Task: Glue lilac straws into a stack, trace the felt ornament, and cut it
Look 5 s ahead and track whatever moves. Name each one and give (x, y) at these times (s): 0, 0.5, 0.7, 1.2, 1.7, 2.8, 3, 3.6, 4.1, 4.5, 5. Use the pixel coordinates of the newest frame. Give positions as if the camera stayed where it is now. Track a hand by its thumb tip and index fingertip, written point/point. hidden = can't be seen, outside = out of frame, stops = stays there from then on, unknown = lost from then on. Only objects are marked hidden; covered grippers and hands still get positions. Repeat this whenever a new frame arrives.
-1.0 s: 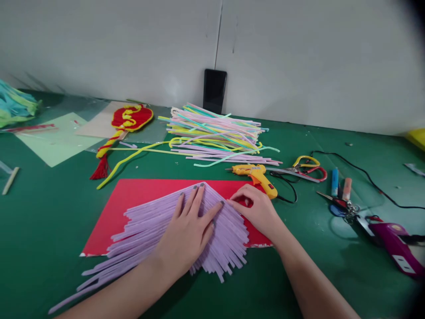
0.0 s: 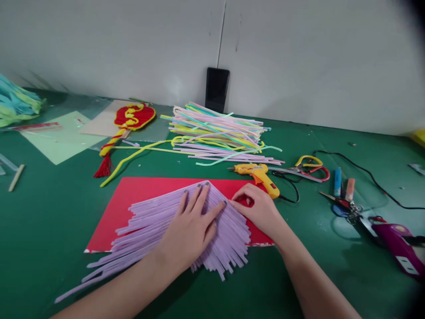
lilac straw stack: (194, 229) (194, 229) (194, 229) (194, 229) (194, 229) (194, 229) (194, 229) (189, 230) (188, 231) stops
left hand: (214, 220)/(224, 203) (214, 222)/(229, 206) (215, 223)/(228, 206) (215, 222)/(228, 206) (213, 223)/(231, 209) (202, 202)/(199, 181) (202, 201)/(198, 181) (189, 189)/(195, 187) (189, 187)/(194, 188) (189, 187)/(195, 187) (196, 192)/(203, 190)
right hand: (231, 201)/(234, 203) (234, 202)/(236, 204) (233, 202)/(235, 204) (236, 203)/(238, 206) (237, 206)/(238, 209) (221, 187)/(218, 189) (214, 183)/(212, 186) (201, 185)/(205, 186) (210, 168)/(212, 179) (219, 172)/(214, 181) (211, 189)/(201, 190)

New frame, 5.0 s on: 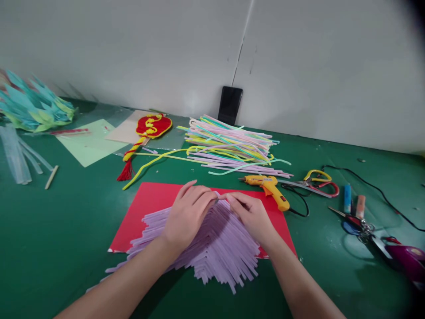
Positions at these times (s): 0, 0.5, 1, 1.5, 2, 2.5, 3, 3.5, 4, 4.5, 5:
left hand: (213, 200)/(218, 198) (220, 209)/(221, 211) (225, 220)/(222, 228) (212, 200)/(212, 204) (203, 192)/(202, 196) (188, 187)/(182, 161) (206, 197)/(205, 198) (207, 195)/(205, 200) (215, 200)/(215, 203) stops
right hand: (227, 198)/(217, 198) (228, 200)/(220, 203) (231, 193)/(229, 200) (242, 186)/(240, 196) (239, 187)/(236, 203) (238, 188)/(236, 203) (236, 189)/(234, 204) (227, 197)/(226, 203) (230, 197)/(228, 200) (229, 200)/(227, 201) (227, 203)/(227, 202)

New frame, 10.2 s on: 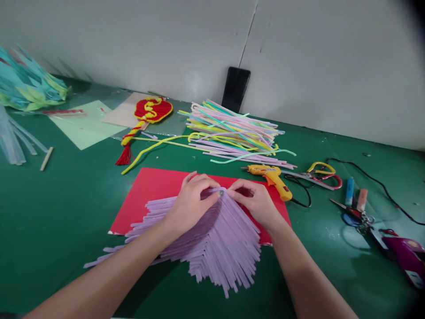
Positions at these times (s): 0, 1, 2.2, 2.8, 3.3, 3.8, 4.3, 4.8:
lilac straw stack: (203, 235) (201, 236) (194, 220) (194, 224) (191, 229) (187, 255) (184, 188) (195, 197)
yellow hot glue gun: (272, 175) (272, 175) (272, 175) (278, 171) (291, 156) (283, 159) (282, 159) (267, 167)
left hand: (220, 191)/(220, 193) (213, 183)/(219, 192) (201, 175)/(202, 180) (213, 180)/(216, 185) (213, 200)/(219, 198) (214, 207)/(215, 209) (199, 154)/(208, 156) (214, 162)/(224, 164)
right hand: (227, 193)/(228, 195) (227, 193)/(226, 195) (279, 169)/(281, 176) (279, 172)/(277, 178) (282, 164)/(283, 167) (261, 169)/(275, 170) (259, 172)/(269, 176) (244, 178)/(255, 170)

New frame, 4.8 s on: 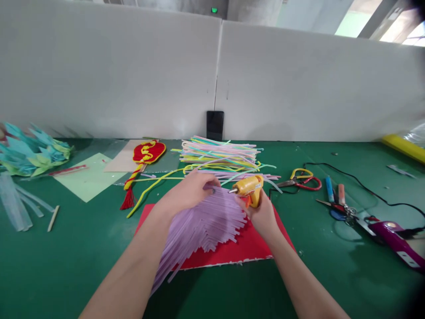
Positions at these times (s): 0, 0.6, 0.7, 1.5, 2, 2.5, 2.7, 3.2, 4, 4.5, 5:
lilac straw stack: (199, 225) (200, 225) (200, 225) (197, 226) (190, 222) stops
left hand: (210, 190)/(219, 189) (218, 187)/(221, 190) (217, 188)/(223, 191) (211, 193)/(220, 192) (207, 186)/(213, 187) (212, 189)/(218, 190) (212, 189)/(218, 189) (211, 190)/(216, 190) (211, 189)/(217, 189) (210, 188)/(215, 189) (207, 187)/(212, 188)
right hand: (237, 199)/(245, 189) (236, 200)/(245, 189) (236, 200)/(245, 189) (236, 200)/(244, 190) (246, 194)/(258, 192) (250, 195)/(258, 196) (250, 195)/(258, 196) (251, 195)/(256, 195) (253, 196)/(255, 194) stops

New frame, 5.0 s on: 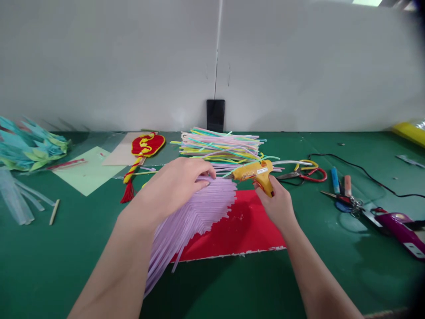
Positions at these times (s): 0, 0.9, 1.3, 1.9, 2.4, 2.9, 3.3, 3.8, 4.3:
lilac straw stack: (191, 215) (186, 213) (187, 214) (196, 216) (201, 217) stops
yellow hot glue gun: (258, 172) (260, 172) (259, 175) (251, 180) stops
left hand: (207, 179)/(213, 180) (202, 178)/(208, 177) (201, 178)/(207, 178) (212, 181)/(220, 182) (218, 181)/(225, 184) (216, 177)/(225, 181) (218, 177)/(230, 181) (219, 178)/(230, 184) (219, 181)/(236, 183)
right hand: (257, 186)/(258, 184) (257, 186)/(259, 186) (253, 187)/(259, 189) (239, 189)/(236, 188) stops

